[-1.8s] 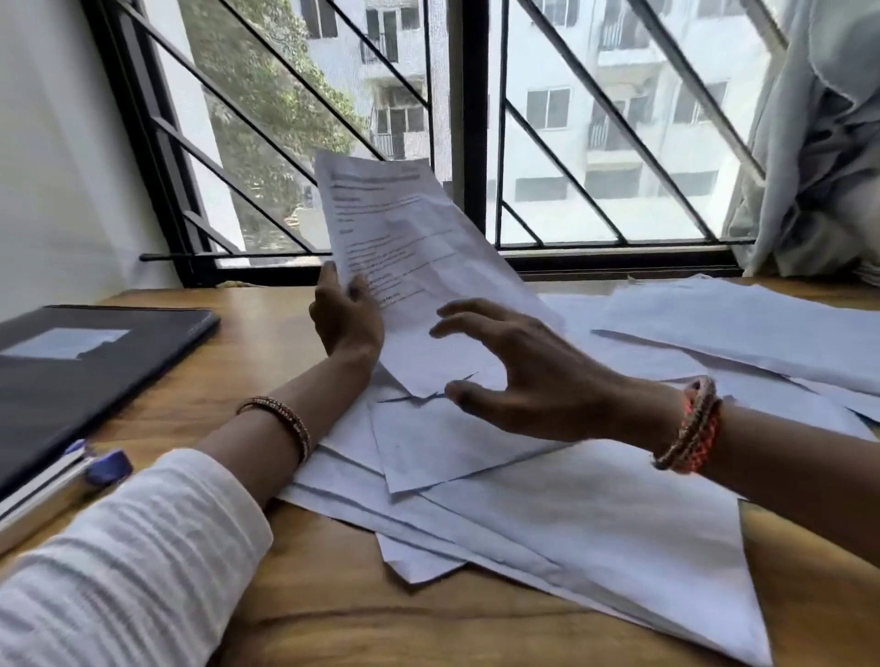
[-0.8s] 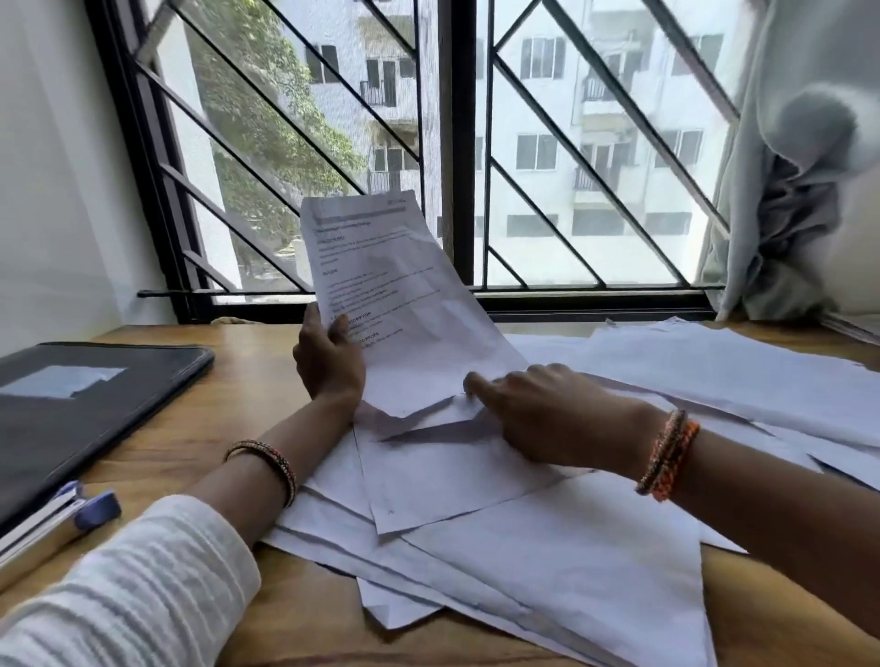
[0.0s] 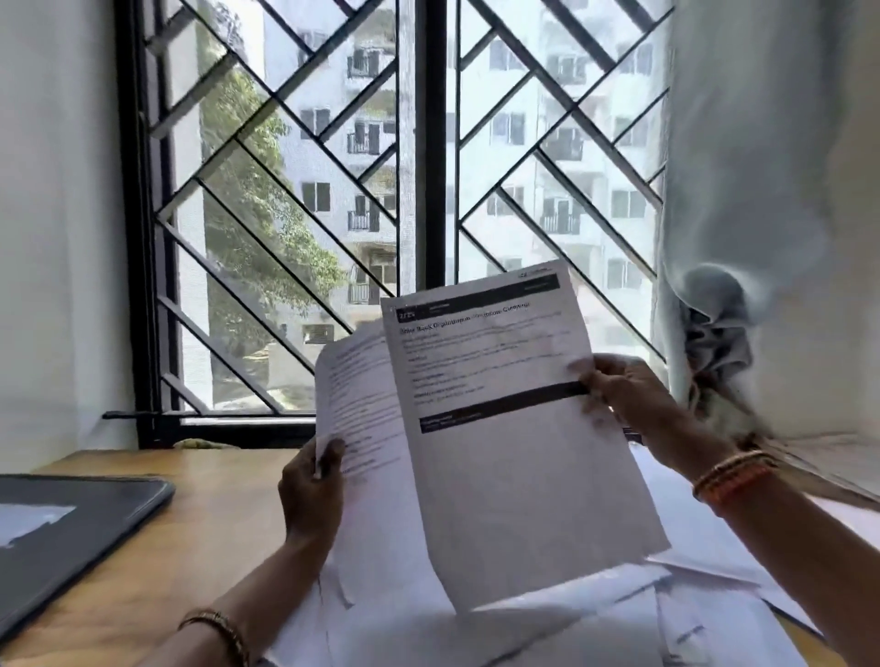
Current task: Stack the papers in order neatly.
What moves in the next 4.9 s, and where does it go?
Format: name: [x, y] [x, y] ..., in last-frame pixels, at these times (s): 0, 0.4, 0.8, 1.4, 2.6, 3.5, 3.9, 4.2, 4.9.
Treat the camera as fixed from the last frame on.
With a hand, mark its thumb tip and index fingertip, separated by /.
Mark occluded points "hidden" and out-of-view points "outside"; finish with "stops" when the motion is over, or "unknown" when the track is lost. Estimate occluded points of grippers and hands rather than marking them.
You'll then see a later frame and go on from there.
printed sheet with grey header: [371, 461] [375, 452] [394, 458] [418, 458] [335, 555] [441, 493] [485, 419] [493, 416] [542, 538]
black-banded Shoe Rack sheet: [516, 433] [509, 427] [544, 424] [630, 349] [497, 437] [314, 481] [316, 447] [319, 440] [434, 435]
left hand: [340, 440]/[344, 451] [348, 442]/[353, 454] [347, 444]/[350, 463] [346, 446]/[351, 460] [385, 379]/[429, 431] [261, 488]/[262, 486] [273, 447]/[278, 442] [276, 443]/[283, 434] [380, 414]/[386, 409]
right hand: [581, 373]/[568, 376] [595, 389]/[571, 381] [623, 381]/[598, 377] [719, 334]/[705, 314] [567, 388]/[562, 405] [465, 472]/[487, 447] [523, 408]/[524, 385] [526, 408]/[534, 383] [494, 375]/[474, 385]

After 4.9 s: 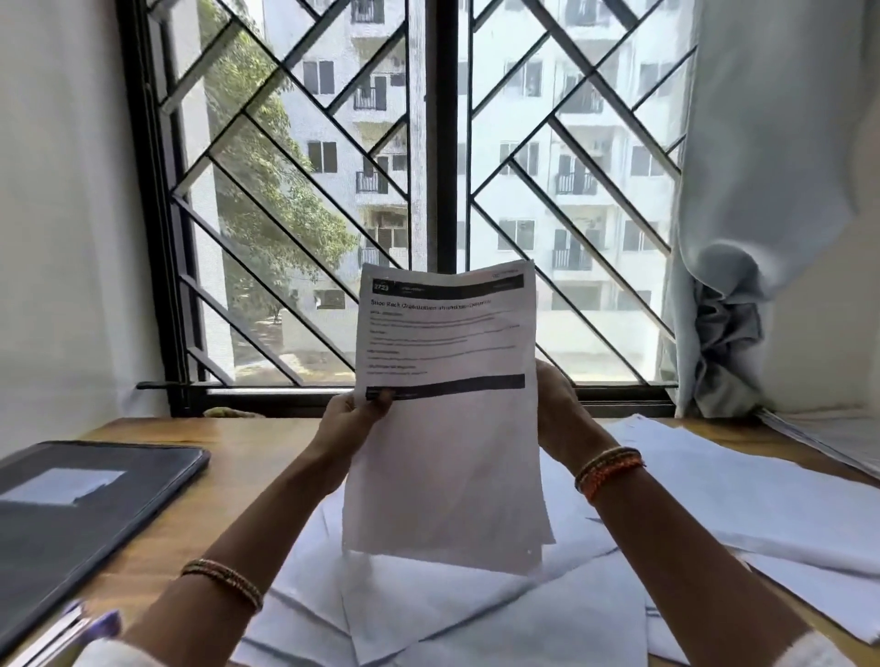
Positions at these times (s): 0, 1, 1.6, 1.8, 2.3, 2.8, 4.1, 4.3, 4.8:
black-banded Shoe Rack sheet: [447, 413] [431, 379] [453, 445] [449, 458] [388, 439] [383, 414] [440, 447] [439, 448] [398, 440]
black-banded Photo Wall sheet: hidden hidden [615, 516] [625, 507] [496, 434] [506, 452] [671, 423] [751, 499] [720, 521]
left hand: [396, 393]/[401, 388] [384, 395]/[391, 401] [414, 451]/[416, 440] [409, 463]/[408, 454] [399, 454]/[401, 461] [394, 432]/[399, 439] [391, 444]/[387, 447] [391, 449]/[388, 450] [352, 439]/[350, 440]
right hand: [504, 357]/[484, 368] [501, 404]/[492, 393] [649, 525]/[650, 522] [650, 506]/[648, 501] [545, 364]/[538, 352] [550, 376]/[545, 370] [730, 368]/[672, 354] [707, 502]/[675, 503] [502, 601]/[509, 547]

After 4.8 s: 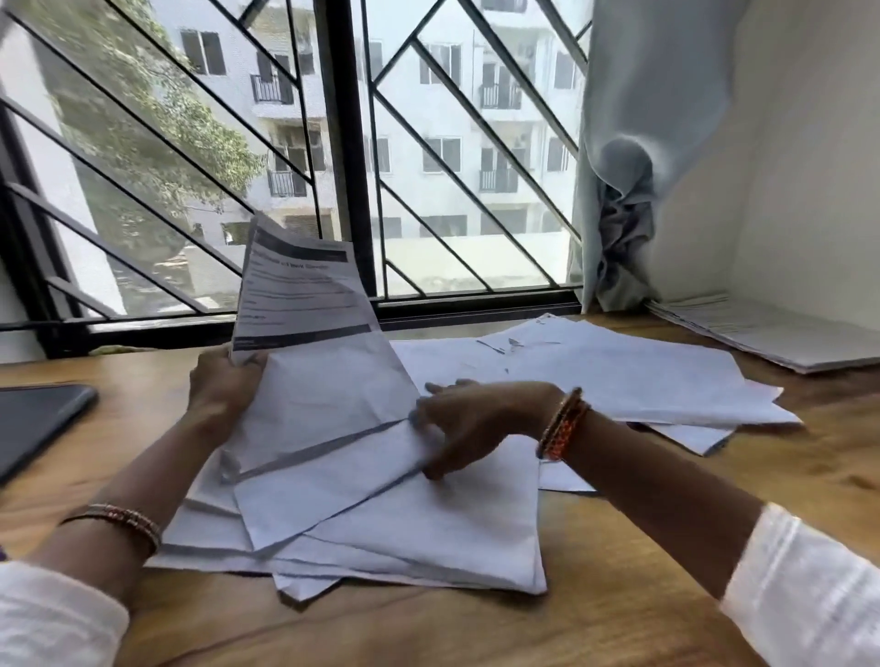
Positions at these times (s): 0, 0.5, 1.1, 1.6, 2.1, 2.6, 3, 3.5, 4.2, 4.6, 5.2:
black-banded Shoe Rack sheet: [314, 351] [269, 361] [287, 380] [283, 385] [225, 419] [234, 338] [284, 226] [207, 200] [246, 180] [328, 336] [352, 344]
printed sheet with grey header: [351, 474] [314, 479] [307, 498] [215, 520] [362, 321] [355, 342] [326, 392] [317, 351] [344, 329] [479, 246] [616, 386]
left hand: [263, 353]/[262, 355] [204, 358]/[198, 351] [217, 373]/[214, 362] [207, 386]/[212, 374] [215, 356]/[221, 372] [257, 346]/[264, 358] [262, 322]/[270, 346] [226, 310]/[231, 325] [262, 303]/[277, 328] [252, 319]/[275, 338] [292, 324]/[294, 330]
right hand: [419, 473]/[427, 431] [390, 473]/[404, 428] [394, 456]/[388, 405] [238, 521]/[254, 483] [361, 161]/[342, 178] [414, 201]/[420, 226] [388, 255]/[393, 275] [366, 305]/[364, 299] [393, 280]/[398, 280] [529, 203]/[529, 201] [637, 391]/[616, 377]

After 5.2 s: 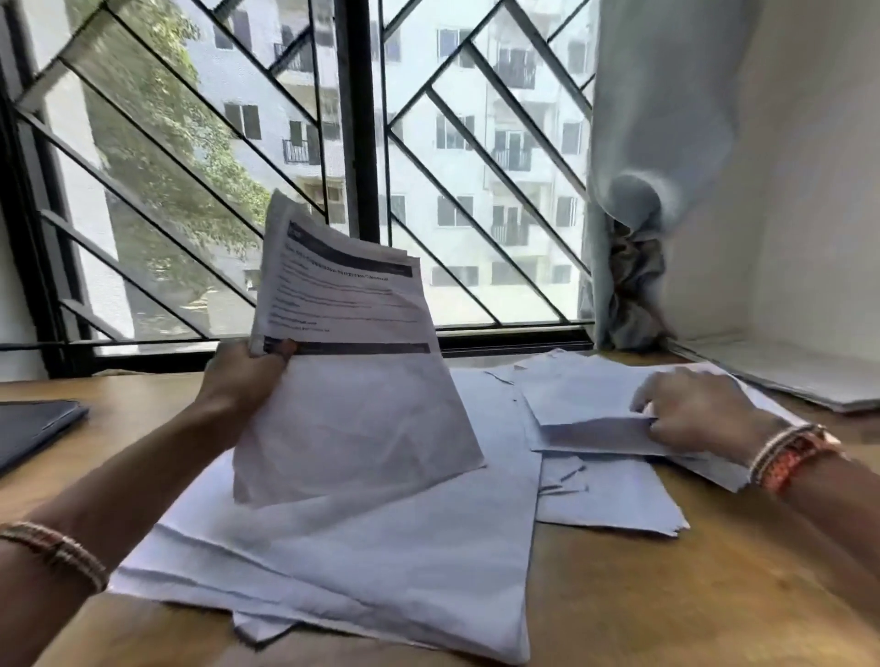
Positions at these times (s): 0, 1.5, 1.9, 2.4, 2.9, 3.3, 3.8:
printed sheet with grey header: hidden hidden [83, 224] [78, 216] [135, 275] [90, 224] [99, 217]
black-banded Shoe Rack sheet: [351, 364] [96, 223] [164, 332] [169, 330] [219, 232] [210, 189] [215, 190]
black-banded Sesame Paste sheet: [413, 550] [315, 331] [355, 363] [343, 337] [343, 413] [325, 392] [331, 391]
left hand: [290, 340]/[292, 347] [121, 343]/[109, 359] [169, 322]/[201, 326] [165, 307]/[198, 316] [222, 332]/[232, 340] [213, 345]/[212, 333] [214, 341]/[216, 328]
right hand: [656, 422]/[632, 408] [260, 150]/[266, 190] [400, 234]/[394, 260] [406, 221]/[395, 248] [383, 280]/[388, 302] [358, 256]/[362, 256] [367, 259]/[364, 259]

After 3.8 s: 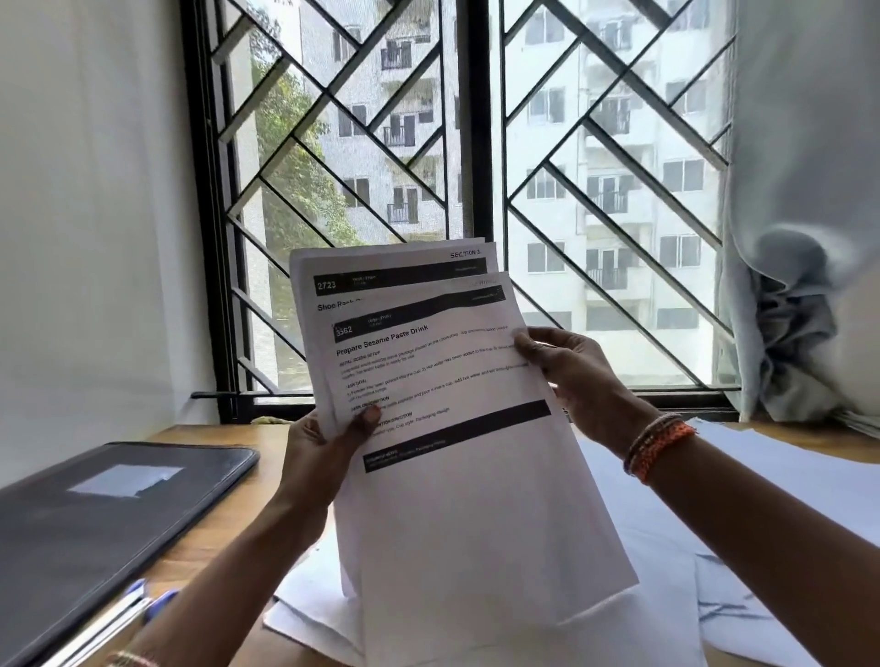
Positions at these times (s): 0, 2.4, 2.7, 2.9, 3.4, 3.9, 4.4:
printed sheet with grey header: [303, 309] hidden [251, 293] [258, 295] [273, 299] [309, 325] [218, 327]
black-banded Shoe Rack sheet: [385, 282] hidden [331, 475] [331, 438] [342, 443] [419, 442] [310, 426]
black-banded Pre-wash Sorting sheet: hidden [355, 531] [477, 403] [474, 374] [472, 382] [669, 300] [840, 570]
right hand: [510, 337]/[506, 335] [481, 390]/[438, 410] [524, 303]/[502, 301] [540, 302]/[518, 293] [546, 312]/[524, 299] [742, 318]/[674, 276] [536, 622]/[569, 529]

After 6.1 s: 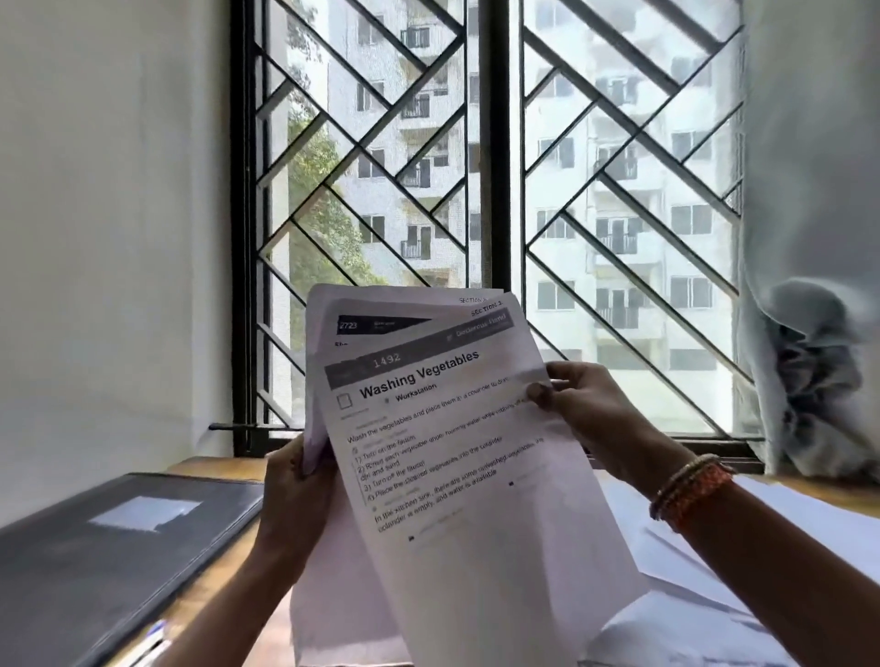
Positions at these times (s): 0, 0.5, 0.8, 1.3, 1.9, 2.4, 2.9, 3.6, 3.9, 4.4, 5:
printed sheet with grey header: [319, 330] [325, 360] [335, 373] [232, 351] [233, 346] [271, 346] [309, 352] [293, 358] [294, 357] [297, 371] [343, 390]
black-banded Shoe Rack sheet: [344, 550] [423, 484] [427, 487] [354, 437] [343, 448] [349, 389] [368, 469] [331, 400] [328, 400] [344, 424] [467, 506]
Washing Vegetables sheet: [474, 481] [650, 395] [739, 376] hidden hidden hidden hidden hidden hidden hidden hidden
printed sheet with grey header: hidden [612, 603] [612, 603] [612, 603] [463, 611] [530, 539] [505, 509] [463, 490] [472, 485] [486, 485] [701, 396]
left hand: [355, 433]/[345, 474] [348, 439]/[356, 456] [354, 443]/[359, 457] [276, 435]/[260, 447] [252, 437]/[232, 440] [293, 426]/[281, 434] [352, 436]/[371, 441] [380, 449]/[378, 454] [371, 460]/[377, 454] [340, 439]/[362, 451] [371, 459]/[390, 468]
right hand: [527, 390]/[513, 385] [712, 314]/[698, 311] [789, 326]/[740, 311] [602, 606]/[614, 519] [512, 587]/[479, 572] [555, 443]/[541, 471] [424, 444]/[410, 462] [508, 390]/[529, 392] [524, 388]/[524, 395] [543, 430]/[558, 468] [757, 388]/[709, 357]

